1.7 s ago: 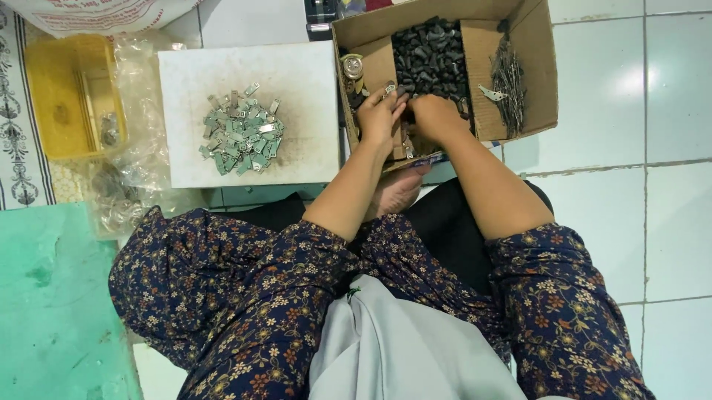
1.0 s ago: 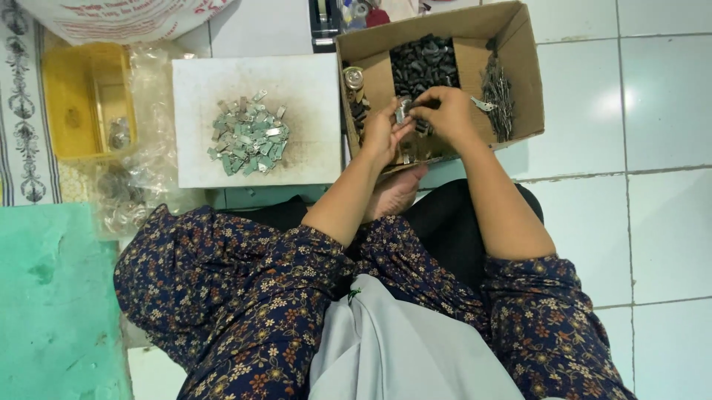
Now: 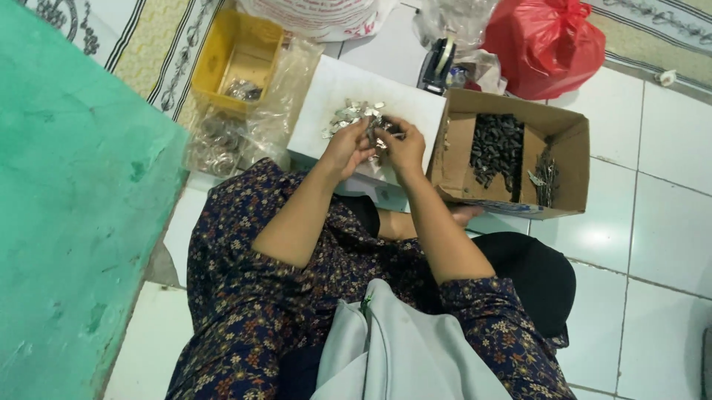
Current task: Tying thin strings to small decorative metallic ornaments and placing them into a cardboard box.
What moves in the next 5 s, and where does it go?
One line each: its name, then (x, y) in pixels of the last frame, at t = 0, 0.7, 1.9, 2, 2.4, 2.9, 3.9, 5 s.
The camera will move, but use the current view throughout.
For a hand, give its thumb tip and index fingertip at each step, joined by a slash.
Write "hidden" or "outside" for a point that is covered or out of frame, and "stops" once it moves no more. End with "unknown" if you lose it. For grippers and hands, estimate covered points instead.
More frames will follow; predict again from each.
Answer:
small clear plastic bag: hidden (261, 91) (257, 82) (268, 83) (336, 117) (353, 131) (356, 128) (348, 126)
left hand: (369, 117)/(376, 118) (261, 93)/(251, 81) (262, 86)/(253, 76) (275, 88)/(264, 76) (344, 114)/(321, 129) (346, 114)/(345, 124) (348, 147)/(347, 109) (347, 139)/(351, 141)
right hand: (375, 130)/(386, 118) (356, 126)/(358, 117) (269, 97)/(271, 96) (281, 87)/(278, 84) (327, 125)/(333, 128) (363, 138)/(370, 132) (367, 138)/(378, 108) (369, 131)/(375, 74)

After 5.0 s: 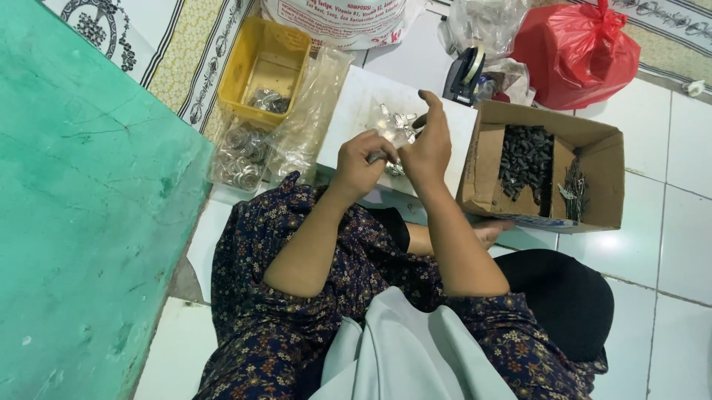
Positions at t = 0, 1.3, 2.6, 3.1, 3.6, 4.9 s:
small clear plastic bag: (392, 142) (353, 117) (382, 124) (386, 120) (396, 138) (399, 134)
pinch of flat metal ornaments: hidden (402, 141) (394, 117) (386, 112) hidden hidden
pinch of flat metal ornaments: hidden hidden hidden hidden (407, 145) (425, 110)
left hand: (389, 156)/(396, 159) (345, 132)/(348, 116) (388, 134)/(384, 111) (378, 131)/(378, 105) (378, 142)/(384, 128) (396, 147)/(391, 124)
right hand: (413, 147)/(423, 90) (404, 149)/(403, 138) (402, 120)/(390, 109) (429, 115)/(425, 103) (399, 154)/(408, 134) (425, 122)/(429, 106)

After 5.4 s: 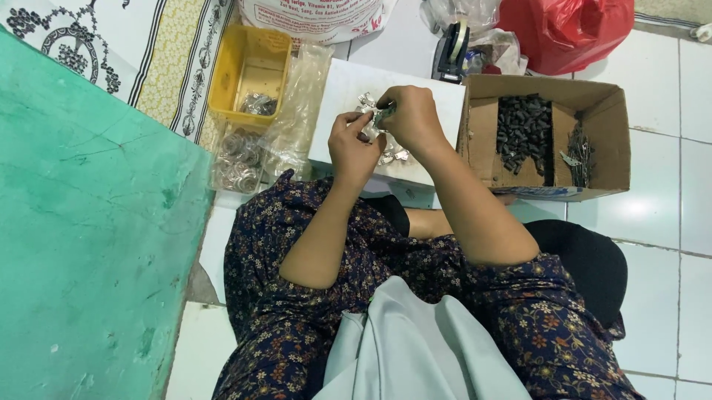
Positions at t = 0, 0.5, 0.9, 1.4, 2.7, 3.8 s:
left hand: (379, 138)/(369, 114) (376, 134)/(367, 112) (370, 129)/(365, 104) (352, 134)/(352, 110) (379, 133)/(372, 112) (361, 132)/(358, 111)
right hand: (383, 121)/(379, 105) (380, 122)/(373, 106) (398, 87)/(397, 79) (387, 139)/(381, 122) (392, 116)/(390, 106) (390, 155)/(407, 107)

